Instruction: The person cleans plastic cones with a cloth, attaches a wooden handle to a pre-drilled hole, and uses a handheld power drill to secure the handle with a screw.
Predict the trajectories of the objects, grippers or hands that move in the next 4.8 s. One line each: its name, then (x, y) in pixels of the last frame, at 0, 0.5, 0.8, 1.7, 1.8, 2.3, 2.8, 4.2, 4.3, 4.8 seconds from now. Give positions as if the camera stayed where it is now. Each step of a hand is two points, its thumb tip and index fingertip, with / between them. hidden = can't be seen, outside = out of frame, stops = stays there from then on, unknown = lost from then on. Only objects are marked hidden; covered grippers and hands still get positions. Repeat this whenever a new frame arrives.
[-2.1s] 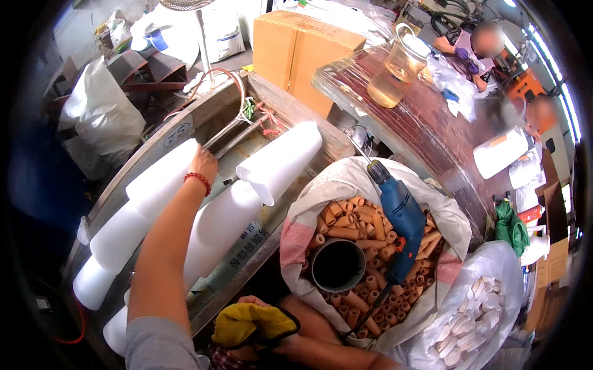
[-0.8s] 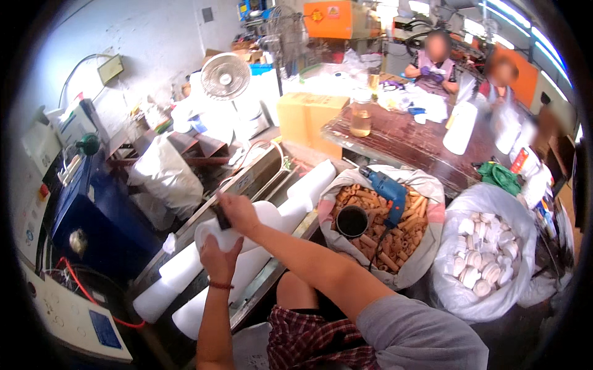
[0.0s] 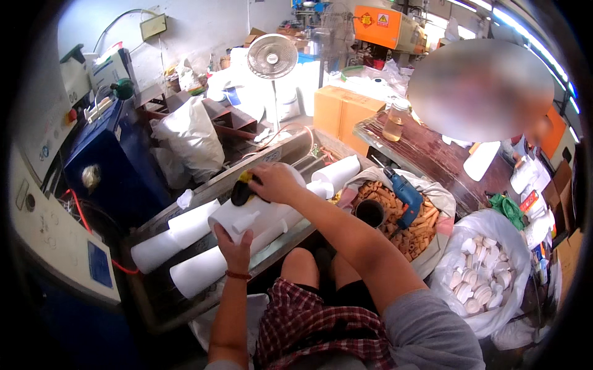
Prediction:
white plastic cone-shaped bottle: (257, 207) (257, 202) (274, 206) (304, 294) (303, 301) (315, 293) (316, 293) (317, 297) (319, 299) (325, 298)
yellow and black cloth: (244, 188) (260, 198) (306, 183) (430, 228) (430, 234) (421, 232) stops
short wooden handle: hidden hidden hidden hidden hidden (411, 240) (414, 237) (298, 277) (297, 279) (295, 282)
left hand: (247, 229)/(222, 215) (235, 221)/(222, 216) (242, 222)/(248, 217) (256, 284)/(258, 280) (259, 289)/(255, 285) (275, 286)/(262, 272) (279, 293)/(264, 279) (300, 296)/(277, 275) (302, 299)/(278, 278) (302, 304)/(279, 277)
right hand: (251, 187)/(251, 176) (268, 206)/(262, 189) (307, 190)/(322, 170) (433, 237)/(438, 222) (433, 242)/(438, 230) (402, 243)/(414, 244) (419, 236)/(420, 236) (305, 281)/(295, 271) (303, 285)/(293, 274) (295, 290)/(297, 283)

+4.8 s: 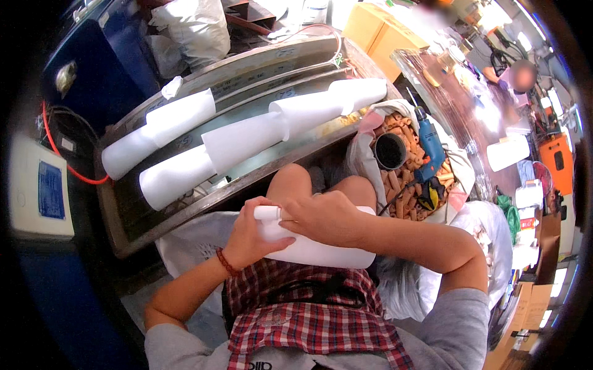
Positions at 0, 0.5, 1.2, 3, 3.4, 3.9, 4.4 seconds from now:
white plastic cone-shaped bottle: (320, 242) (316, 246) (320, 247) (312, 117) (297, 121) (288, 120) (282, 124)
short wooden handle: (288, 215) hidden hidden (289, 164) (277, 168) (269, 172) (267, 174)
white plastic lid: hidden hidden hidden (382, 146) (361, 145) (350, 143) (346, 143)
left hand: (289, 243)/(267, 203) (288, 246)/(263, 205) (283, 252)/(263, 211) (297, 151)/(301, 148) (287, 158)/(292, 155) (280, 158)/(283, 151) (277, 162)/(283, 158)
right hand: (286, 227)/(289, 216) (277, 228)/(282, 218) (278, 236)/(287, 225) (371, 177)/(399, 137) (349, 168)/(375, 128) (361, 155)/(374, 124) (356, 167)/(354, 131)

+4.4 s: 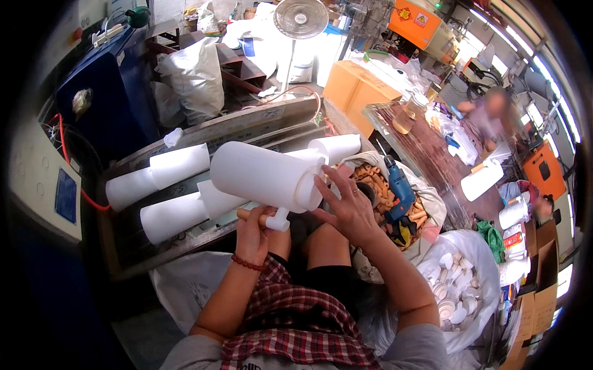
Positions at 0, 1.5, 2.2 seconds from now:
right hand: (322, 209)/(317, 180) (331, 247)/(319, 244) (330, 191)/(322, 173)

